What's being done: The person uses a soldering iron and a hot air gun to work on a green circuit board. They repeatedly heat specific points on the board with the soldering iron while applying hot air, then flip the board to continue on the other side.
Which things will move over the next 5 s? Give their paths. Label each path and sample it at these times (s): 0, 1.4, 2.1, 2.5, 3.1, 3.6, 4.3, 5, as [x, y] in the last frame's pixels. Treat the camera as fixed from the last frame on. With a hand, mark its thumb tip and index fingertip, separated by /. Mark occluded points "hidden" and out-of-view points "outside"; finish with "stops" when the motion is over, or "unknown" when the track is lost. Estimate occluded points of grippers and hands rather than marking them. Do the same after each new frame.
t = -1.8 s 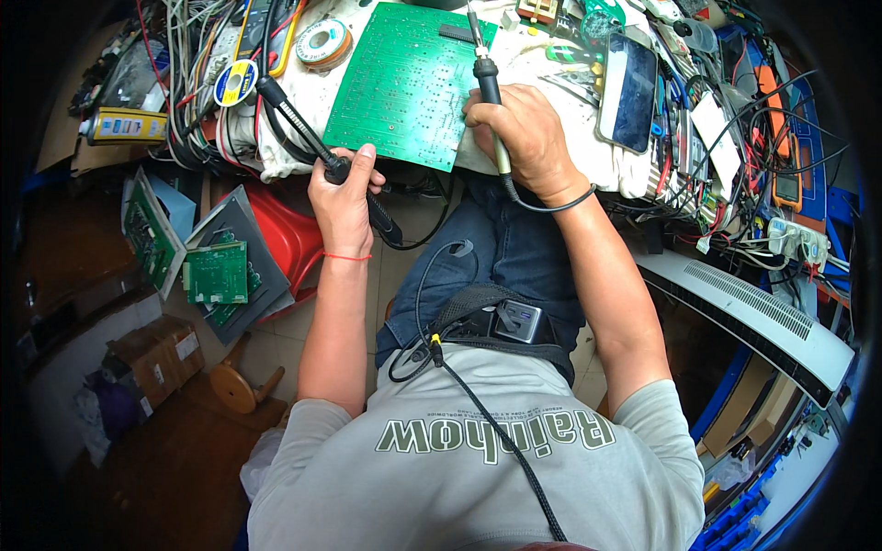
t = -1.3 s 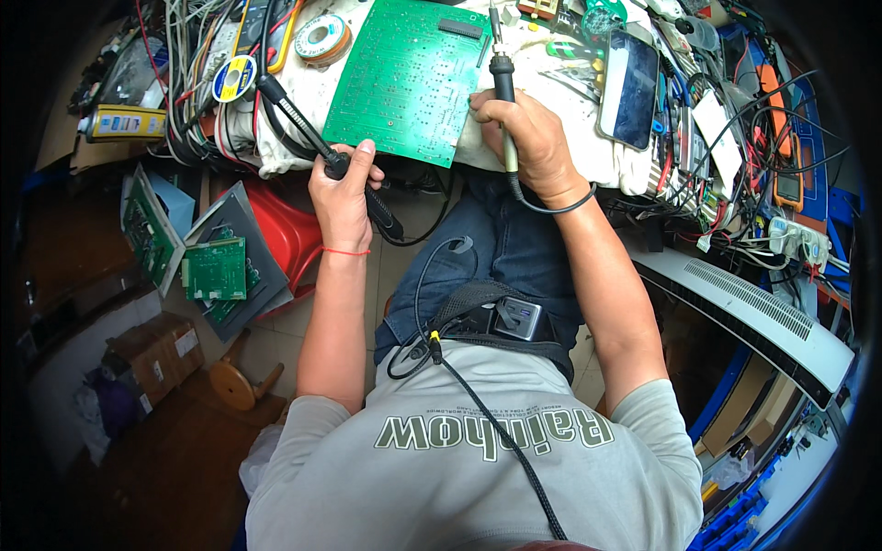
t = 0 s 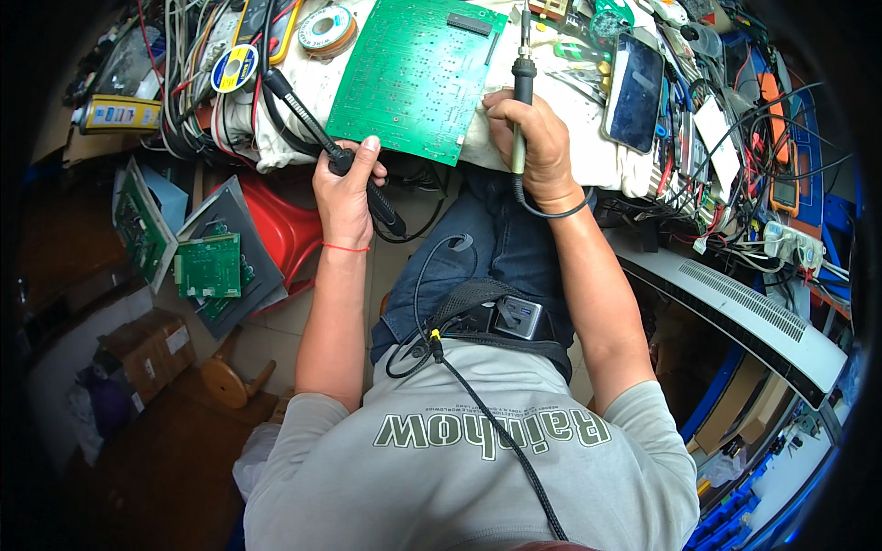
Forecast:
soldering iron: [522, 94] [554, 129] [562, 128] [567, 126] [569, 129] [540, 139] [487, 185] [707, 169]
black desoldering pump: [335, 157] [307, 169] [231, 204] [247, 153] [233, 154] [287, 236] [216, 238] [249, 227]
thin strand of solder wire: hidden hidden hidden hidden hidden hidden [359, 205] [453, 163]
left hand: [374, 140]/[364, 152] [337, 151]/[333, 152] [247, 170]/[244, 179] [271, 133]/[261, 140] [254, 135]/[244, 140] [326, 238]/[316, 207] [260, 209]/[248, 194] [264, 204]/[262, 200]
right hand: [498, 116]/[498, 108] [565, 139]/[547, 96] [565, 126]/[554, 109] [572, 124]/[561, 107] [575, 123]/[561, 108] [539, 162]/[536, 120] [452, 215]/[464, 219] [658, 167]/[676, 168]

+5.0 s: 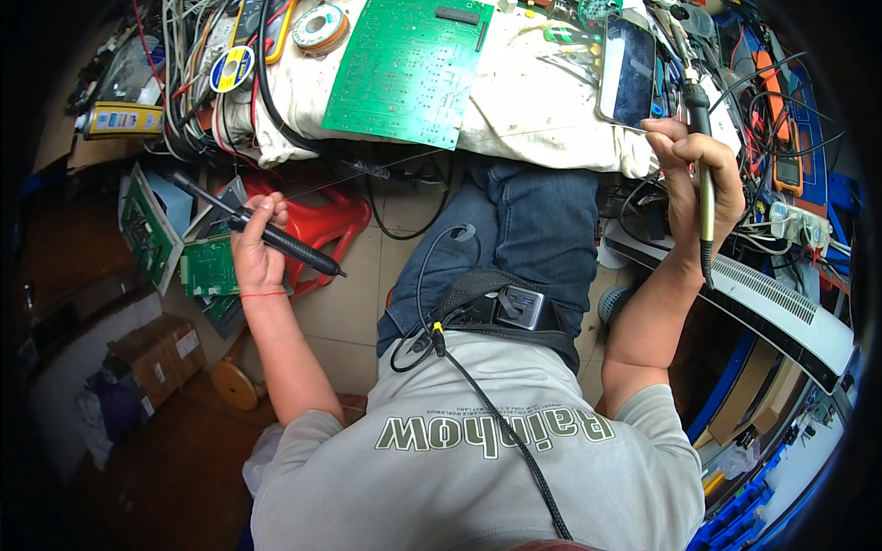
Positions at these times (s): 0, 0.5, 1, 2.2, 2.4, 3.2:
soldering iron: [703, 141] [536, 165] [539, 145] [548, 74] [549, 86] [540, 106]
black desoldering pump: [252, 225] [310, 204] [378, 160] [391, 105] [391, 105] [402, 103]
thin strand of solder wire: [448, 149] [431, 190] [463, 158] hidden hidden hidden
left hand: [266, 201]/[264, 198] [365, 202]/[353, 183] [438, 173]/[411, 160] [415, 109]/[389, 101] stops
right hand: [654, 142]/[671, 141] [504, 198]/[522, 204] [502, 176]/[504, 152] [562, 68]/[534, 60] [550, 78]/[533, 70] [527, 104]/[519, 91]

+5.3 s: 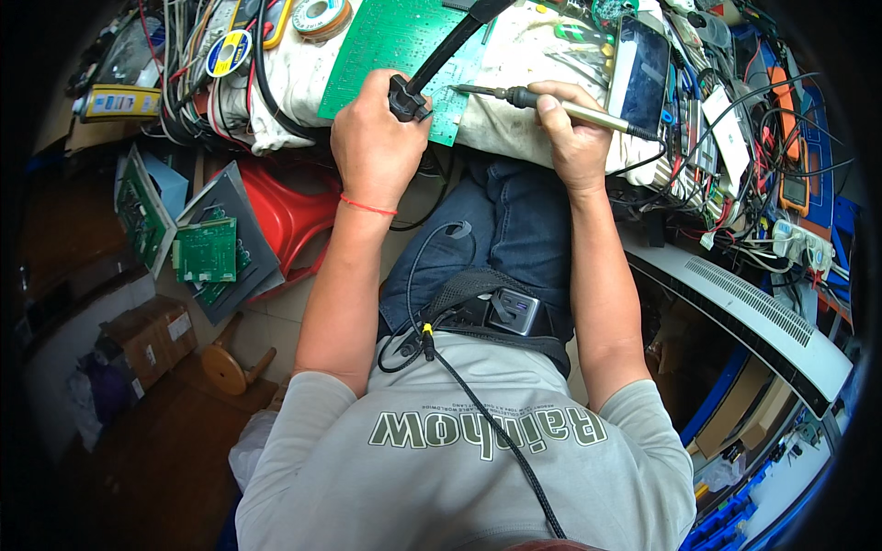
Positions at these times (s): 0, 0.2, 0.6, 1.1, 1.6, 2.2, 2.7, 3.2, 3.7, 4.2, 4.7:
soldering iron: [549, 105] [548, 105] [547, 106] [546, 104] [551, 101] [546, 102] [546, 102] [553, 98] [560, 93] [568, 89] [597, 98]
black desoldering pump: [412, 91] [413, 92] [417, 92] [420, 90] [415, 85] [424, 85] [428, 84] [388, 96] [350, 143] [302, 140] [286, 156]
left hand: [422, 99]/[399, 89] [422, 100]/[400, 89] [426, 97]/[404, 88] [427, 98]/[410, 85] [430, 95]/[408, 81] [430, 91]/[408, 80] [431, 91]/[412, 77] [408, 98]/[384, 91] [376, 148]/[359, 142] [336, 117]/[325, 112] [354, 122]/[323, 109]
right hand: [538, 99]/[532, 87] [536, 102]/[530, 88] [537, 101]/[531, 87] [536, 101]/[530, 87] [541, 99]/[534, 85] [536, 99]/[529, 86] [536, 97]/[529, 84] [542, 91]/[532, 79] [558, 87]/[544, 73] [567, 86]/[556, 66] [600, 100]/[592, 69]

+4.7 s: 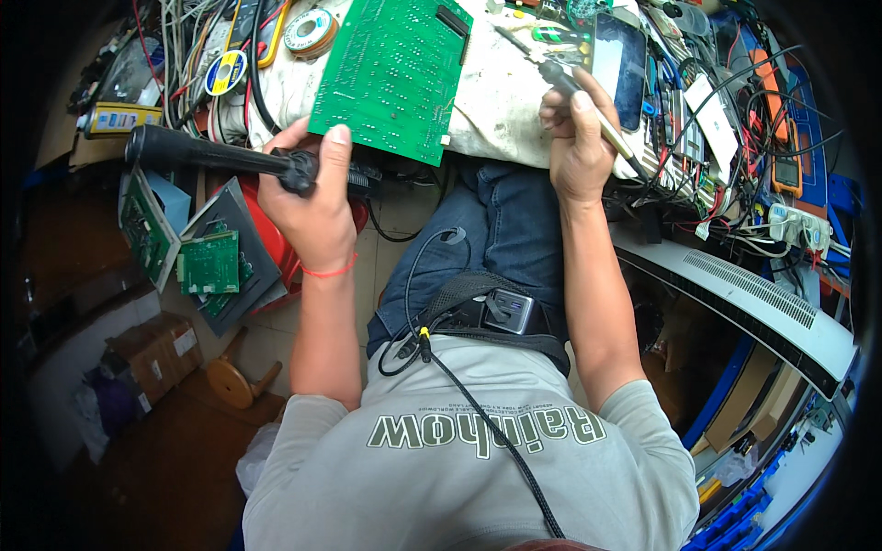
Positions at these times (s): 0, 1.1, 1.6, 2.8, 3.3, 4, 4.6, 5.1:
soldering iron: [576, 95] [646, 167] [641, 177] [567, 138] [583, 132] [561, 144] [544, 157] [602, 90]
black desoldering pump: [283, 167] [417, 133] [446, 133] [319, 170] [345, 160] [351, 165] [329, 156] [389, 173]
large green circuit board: [394, 76] [532, 97] [534, 102] [404, 76] [410, 69] [412, 74] [432, 80] [447, 81]
left hand: [345, 133]/[316, 122] [453, 149]/[446, 141] [462, 149]/[458, 139] [387, 155]/[358, 127] [371, 135]/[350, 120] [365, 138]/[355, 130] [356, 141]/[361, 116] [446, 194]/[430, 160]
right hand: [579, 97]/[570, 67] [597, 177]/[634, 161] [595, 185]/[629, 173] [513, 181]/[553, 123] [618, 148]/[580, 101] [544, 144]/[551, 115] [511, 157]/[522, 136] [565, 98]/[585, 77]

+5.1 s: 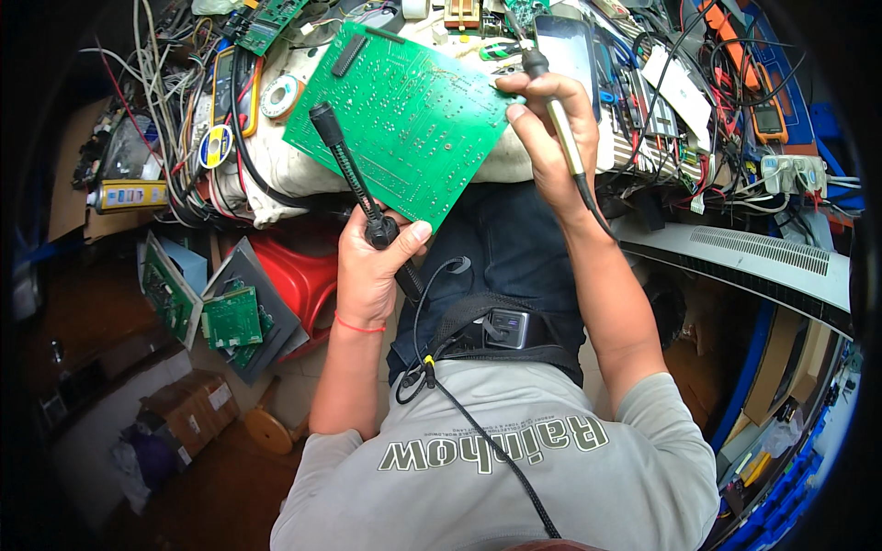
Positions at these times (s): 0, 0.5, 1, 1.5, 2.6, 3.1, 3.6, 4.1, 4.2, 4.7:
soldering iron: [549, 94] [523, 56] [530, 44] [511, 49] [503, 125] [500, 125] [499, 124] [497, 128] [497, 128] [492, 135]
black desoldering pump: [372, 216] [304, 207] [285, 172] [323, 221] [243, 129] [263, 71] [261, 101] stops
left hand: [425, 226]/[407, 198] [338, 187]/[323, 179] [320, 165]/[307, 152] [353, 207]/[342, 195] [198, 139]/[222, 95] [296, 44]/[279, 46] [273, 86]/[273, 68] [284, 80]/[267, 71] [284, 80]/[268, 72] unknown
right hand: [516, 111]/[528, 86] [498, 70]/[502, 44] [504, 55]/[509, 33] [485, 48]/[480, 26] [487, 126]/[495, 108] [485, 131]/[493, 112] [484, 130]/[493, 110] [485, 135]/[491, 115] stops

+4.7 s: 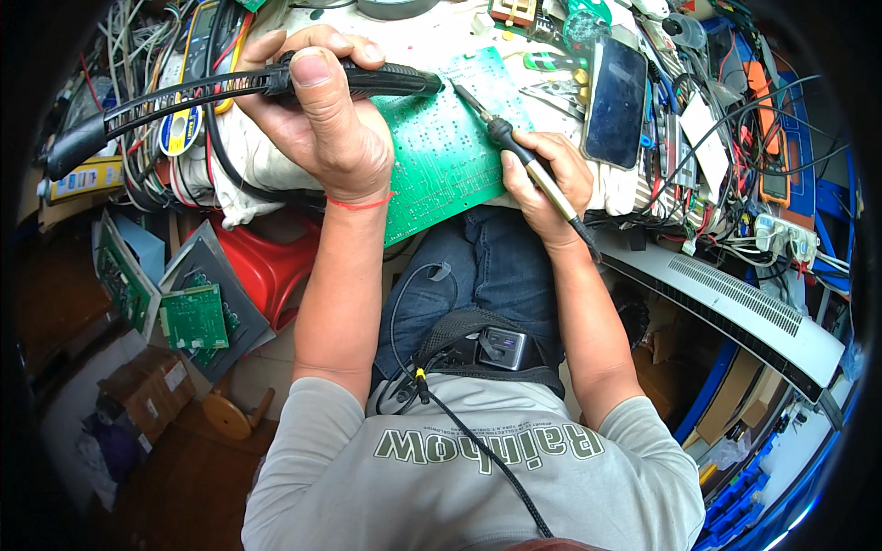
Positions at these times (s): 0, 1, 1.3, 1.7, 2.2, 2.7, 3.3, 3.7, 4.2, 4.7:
soldering iron: [521, 156] [521, 156] [526, 151] [528, 147] [528, 144] [535, 143] [531, 148] stops
black desoldering pump: [259, 80] [263, 80] [262, 82] [263, 82] [262, 82] [261, 84] [268, 80] [269, 65] [279, 52] [290, 45]
right hand: [505, 156]/[519, 135] [504, 157]/[519, 135] [512, 153]/[526, 131] [515, 150]/[528, 130] [512, 146]/[524, 127] [521, 145]/[532, 128] [516, 151]/[529, 133] stops

